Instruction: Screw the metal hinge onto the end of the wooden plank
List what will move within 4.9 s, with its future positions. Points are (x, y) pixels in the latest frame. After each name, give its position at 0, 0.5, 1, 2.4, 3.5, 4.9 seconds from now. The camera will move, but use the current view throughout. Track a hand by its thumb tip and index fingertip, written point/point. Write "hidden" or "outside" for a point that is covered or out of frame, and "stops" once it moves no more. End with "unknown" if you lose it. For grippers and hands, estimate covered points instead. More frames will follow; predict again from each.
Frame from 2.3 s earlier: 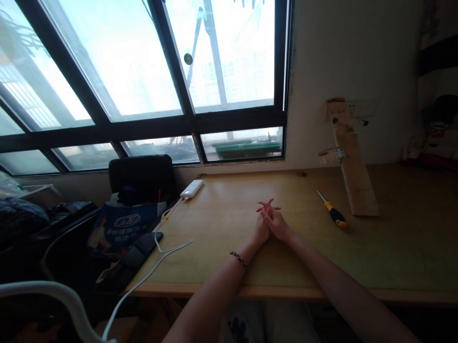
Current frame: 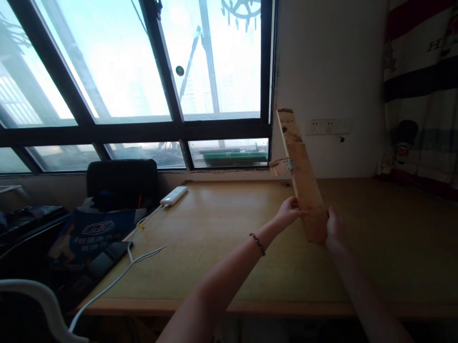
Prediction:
wooden plank with hinged block: (303, 179) (254, 212) (251, 217) (251, 216) (255, 217) hidden
yellow and black screwdriver: (308, 224) (308, 224) (308, 224) (308, 224) hidden (259, 177)
left hand: (311, 215)/(305, 204) (252, 238)/(251, 227) (249, 239)/(248, 228) (250, 234)/(248, 229) (239, 220)/(237, 214) unknown

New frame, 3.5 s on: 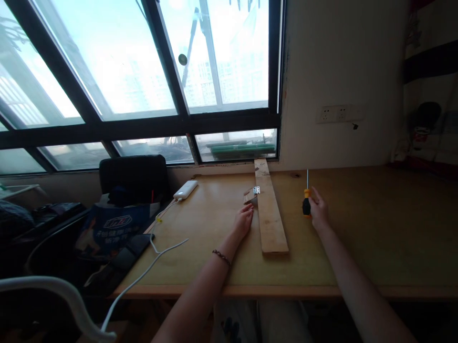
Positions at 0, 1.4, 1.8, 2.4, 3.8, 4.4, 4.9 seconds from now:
yellow and black screwdriver: hidden (273, 167) (271, 166) (270, 167) (263, 166) (267, 166) (268, 167)

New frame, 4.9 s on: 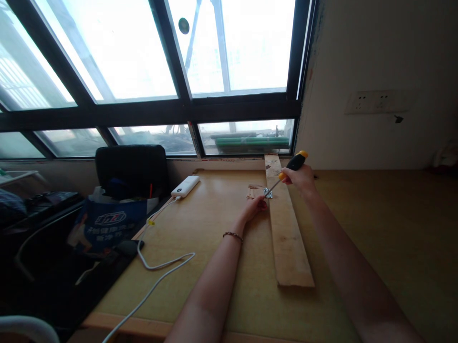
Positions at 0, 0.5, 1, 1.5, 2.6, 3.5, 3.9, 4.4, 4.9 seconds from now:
yellow and black screwdriver: (291, 169) (290, 168) (286, 169) (285, 169) (286, 167) (286, 168) (285, 166) (294, 162) (314, 222)
right hand: (281, 170)/(285, 172) (280, 170)/(285, 171) (277, 175)/(282, 175) (277, 178)/(280, 172) (275, 172)/(286, 165) (275, 173)/(281, 170) (275, 172)/(282, 167) (285, 159)/(291, 162) (320, 222)/(307, 219)

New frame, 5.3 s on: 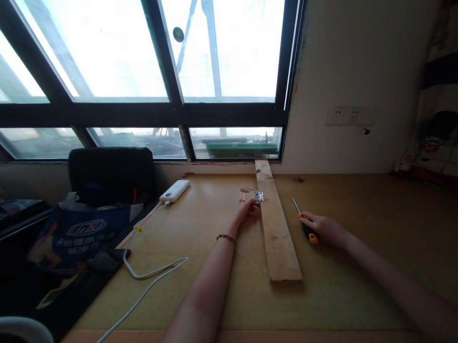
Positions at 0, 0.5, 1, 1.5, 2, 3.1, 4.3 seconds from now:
left hand: (256, 201)/(259, 203) (255, 201)/(258, 201) (244, 194)/(246, 191) (256, 200)/(255, 199) stops
right hand: (314, 224)/(300, 222) (256, 208)/(258, 184) (255, 205)/(258, 190) stops

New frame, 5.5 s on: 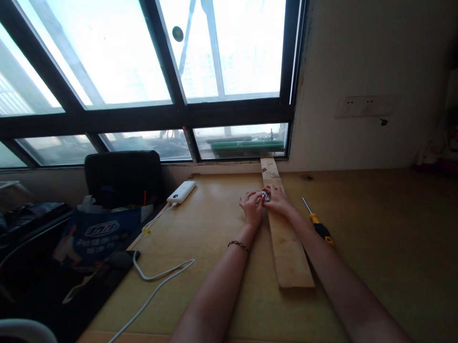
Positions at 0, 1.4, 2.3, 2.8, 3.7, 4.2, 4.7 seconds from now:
left hand: (262, 199)/(264, 195) (264, 198)/(262, 197) (263, 197)/(263, 196) (264, 198)/(265, 198) (263, 198)/(263, 196) (263, 197)/(262, 197) (233, 195)/(233, 195)

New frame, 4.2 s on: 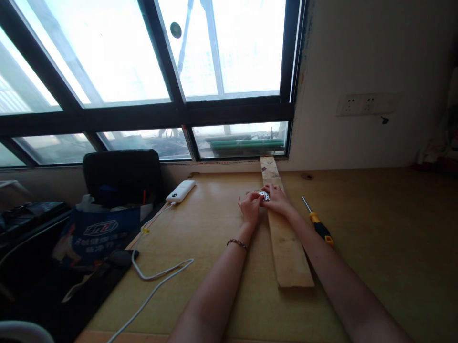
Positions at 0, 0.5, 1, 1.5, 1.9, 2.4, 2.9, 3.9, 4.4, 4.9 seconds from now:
left hand: (262, 196)/(262, 196) (232, 194)/(232, 195) (219, 204)/(217, 205) (245, 194)/(245, 195) (263, 196)/(264, 192) stops
right hand: (260, 203)/(264, 188) (261, 205)/(263, 189) (261, 205)/(263, 190) (260, 203)/(263, 188) (262, 203)/(263, 189) (262, 201)/(265, 185) (262, 203)/(264, 186) (264, 200)/(264, 187) (262, 191)/(263, 191) (263, 189)/(264, 190)

